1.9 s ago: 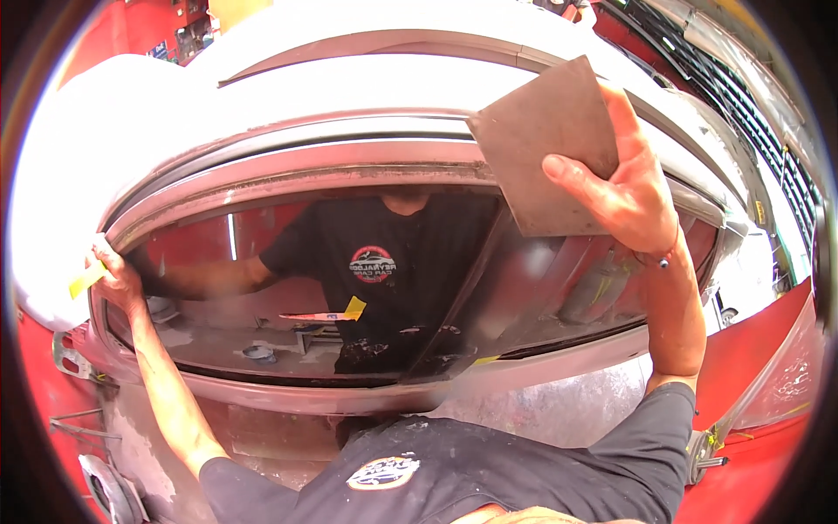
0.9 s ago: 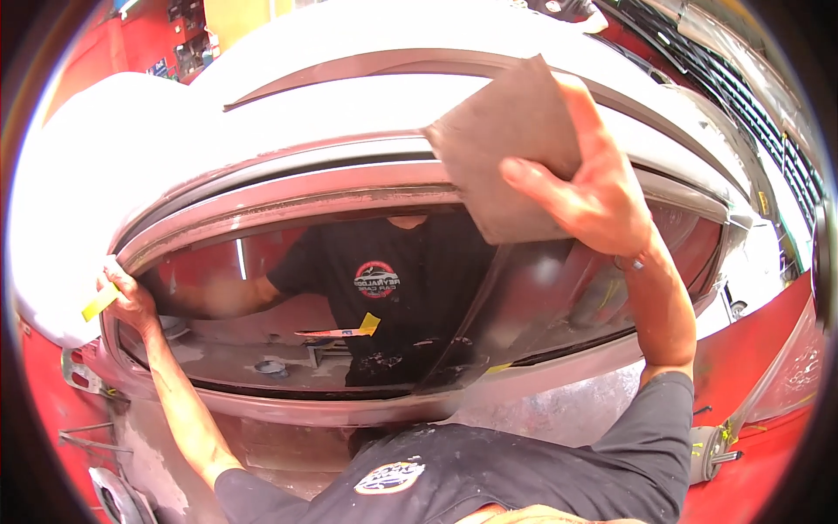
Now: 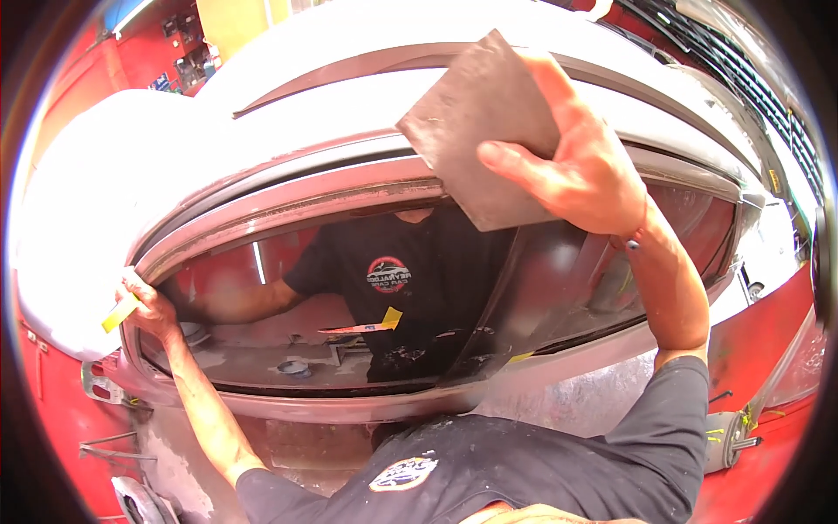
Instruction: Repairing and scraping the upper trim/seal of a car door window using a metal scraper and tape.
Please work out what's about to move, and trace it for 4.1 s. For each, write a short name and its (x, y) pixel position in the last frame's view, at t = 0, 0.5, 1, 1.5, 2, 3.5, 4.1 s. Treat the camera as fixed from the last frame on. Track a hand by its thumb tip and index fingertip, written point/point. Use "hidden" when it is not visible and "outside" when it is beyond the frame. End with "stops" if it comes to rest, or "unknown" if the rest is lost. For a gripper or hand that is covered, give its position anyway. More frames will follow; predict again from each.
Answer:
flat metal scraper: (481, 131) (507, 145) (471, 130) (466, 136) (482, 136) (430, 141) (420, 149)
right hand: (505, 158)/(502, 70) (507, 165)/(508, 83) (490, 147)/(486, 69) (483, 157)/(479, 76) (487, 153)/(479, 72) (451, 159)/(429, 60) (423, 163)/(398, 53)

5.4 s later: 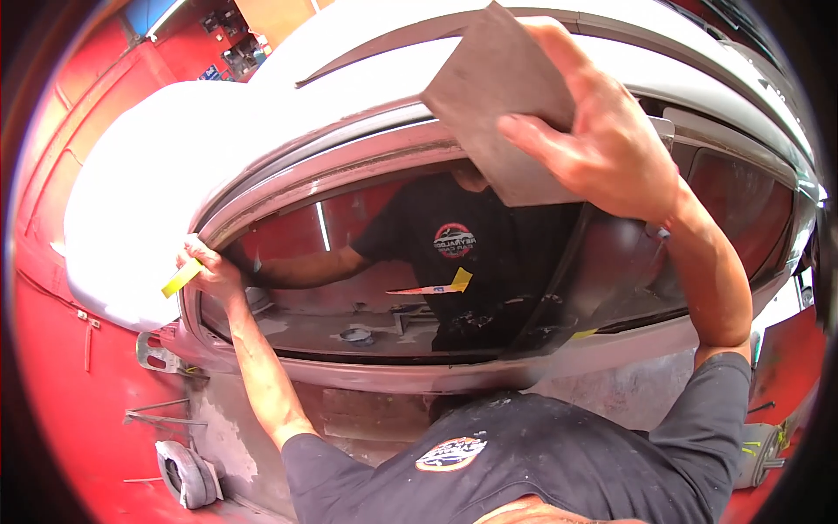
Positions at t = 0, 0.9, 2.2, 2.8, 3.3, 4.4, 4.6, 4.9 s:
flat metal scraper: (503, 105) (492, 101) (476, 105) (474, 110) (448, 109) (411, 106) (440, 117) (445, 117)
right hand: (510, 118)/(498, 41) (491, 111)/(476, 31) (473, 115)/(464, 29) (473, 128)/(451, 35) (468, 120)/(435, 44) (438, 118)/(408, 34) (437, 143)/(400, 38) (445, 124)/(411, 39)

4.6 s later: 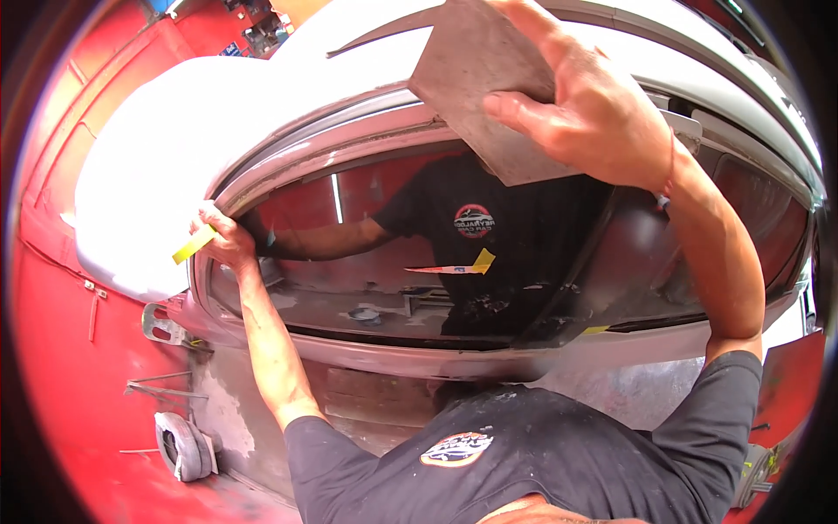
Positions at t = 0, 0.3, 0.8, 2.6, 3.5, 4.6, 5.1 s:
flat metal scraper: (487, 86) (489, 88) (437, 80) (383, 85) (428, 94) (355, 85) (647, 188)
yellow tape roll: (194, 244) (193, 243) (196, 242) (195, 241) (194, 242) (195, 237) (250, 256)
left hand: (206, 210)/(208, 207) (203, 210)/(207, 206) (206, 209)/(212, 206) (204, 208)/(212, 205) (205, 208)/(210, 207) (209, 203)/(213, 198) (277, 205)/(259, 183)
right hand: (485, 111)/(448, 6) (490, 94)/(457, 9) (466, 94)/outside (418, 88)/(375, 16) (432, 103)/(399, 10) (388, 103)/(339, 35) (651, 186)/(667, 120)

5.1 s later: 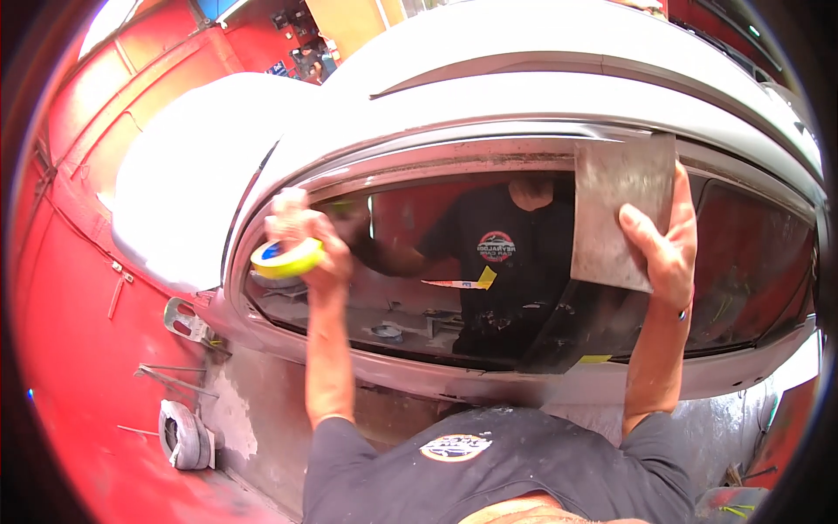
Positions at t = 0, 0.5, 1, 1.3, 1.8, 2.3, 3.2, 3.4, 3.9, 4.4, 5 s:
flat metal scraper: (623, 210) (621, 284) (540, 206) (458, 155) (435, 159) (412, 149) (396, 146) (412, 153) (405, 157) (388, 141) (379, 146)
yellow tape roll: (287, 258) (444, 232) (320, 261) (345, 343) (303, 334) (314, 329) stops
left hand: (314, 217)/(301, 197) (492, 205)/(460, 160) (348, 233)/(316, 215) (365, 314)/(339, 300) (324, 312)/(298, 299) (337, 314)/(308, 302) (339, 319)/(309, 305) (341, 317)/(310, 304) (341, 320)/(310, 305) stops
right hand: (625, 208)/(642, 149) (622, 287)/(635, 236) (535, 207)/(544, 138) (453, 159)/(455, 97) (426, 155)/(429, 101) (413, 156)/(419, 101) (402, 155)/(401, 99) (412, 155)/(406, 97) (399, 162)/(400, 105) (395, 153)/(389, 95) (382, 158)/(382, 101)

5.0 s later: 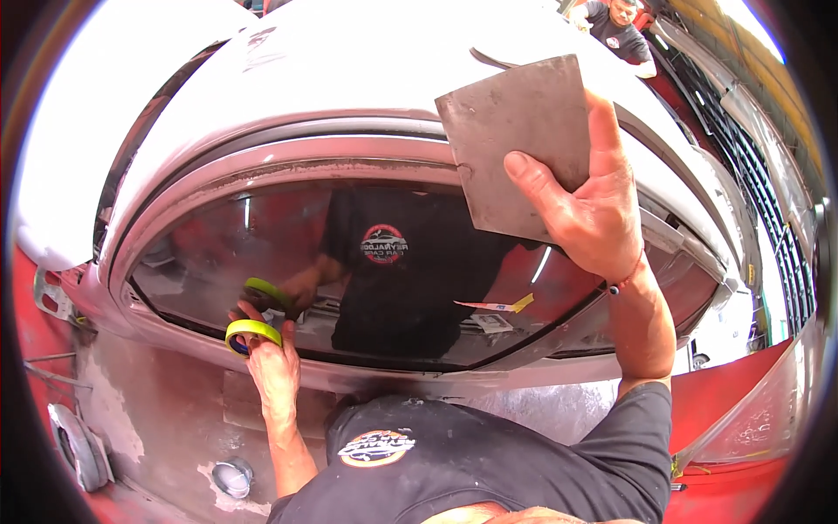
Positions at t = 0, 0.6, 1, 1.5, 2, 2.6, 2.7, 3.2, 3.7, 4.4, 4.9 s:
flat metal scraper: (517, 147) (502, 137) (523, 162) (491, 138) (505, 166) (505, 161) (469, 127) (489, 151) (454, 143) (460, 148) (428, 131)
right hand: (523, 167)/(544, 98) (513, 156)/(533, 86) (516, 166)/(536, 94) (494, 158)/(520, 76) (498, 167)/(529, 76) (489, 161)/(516, 78) (475, 145)/(502, 58) (476, 154)/(502, 68) (464, 154)/(481, 63) (454, 154)/(470, 61) (436, 140)/(457, 48)

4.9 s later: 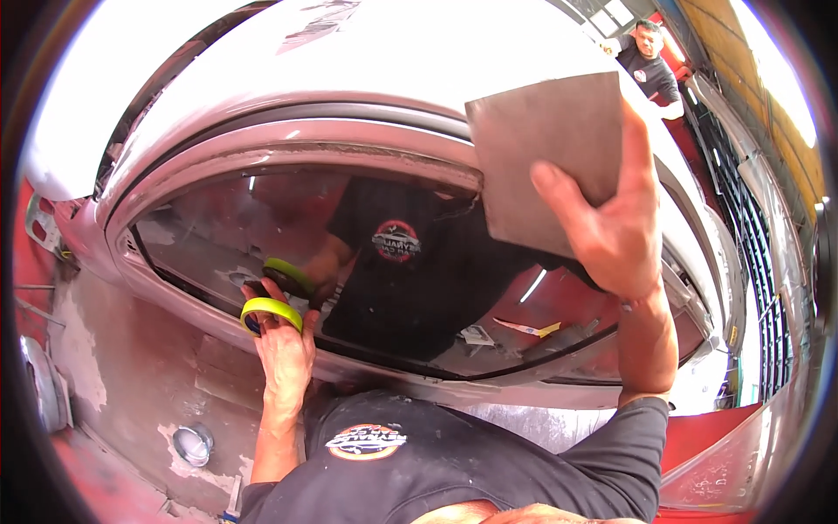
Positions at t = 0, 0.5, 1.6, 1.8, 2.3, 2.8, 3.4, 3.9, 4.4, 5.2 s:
flat metal scraper: (547, 162) (539, 154) (563, 196) (521, 146) (540, 184) (503, 142) (510, 152) (481, 125) (510, 157) (460, 120)
yellow tape roll: (271, 316) (274, 317) (216, 298) (217, 292) (220, 299) (218, 298) (219, 298) (223, 297) stops
left hand: (311, 315)/(266, 279) (314, 315)/(269, 280) (267, 282)/(215, 253) (281, 283)/(213, 246) (286, 287)/(213, 244) (281, 285)/(213, 244) (284, 288)/(213, 247) (285, 282)/(214, 244) stops
right hand: (556, 174)/(593, 97) (544, 167)/(586, 85) (558, 195)/(595, 121) (530, 164)/(567, 89) (531, 182)/(567, 100) (517, 160)/(550, 81) (512, 158)/(544, 74) (494, 140)/(526, 55) (497, 155)/(532, 70) (471, 124)/(498, 48)

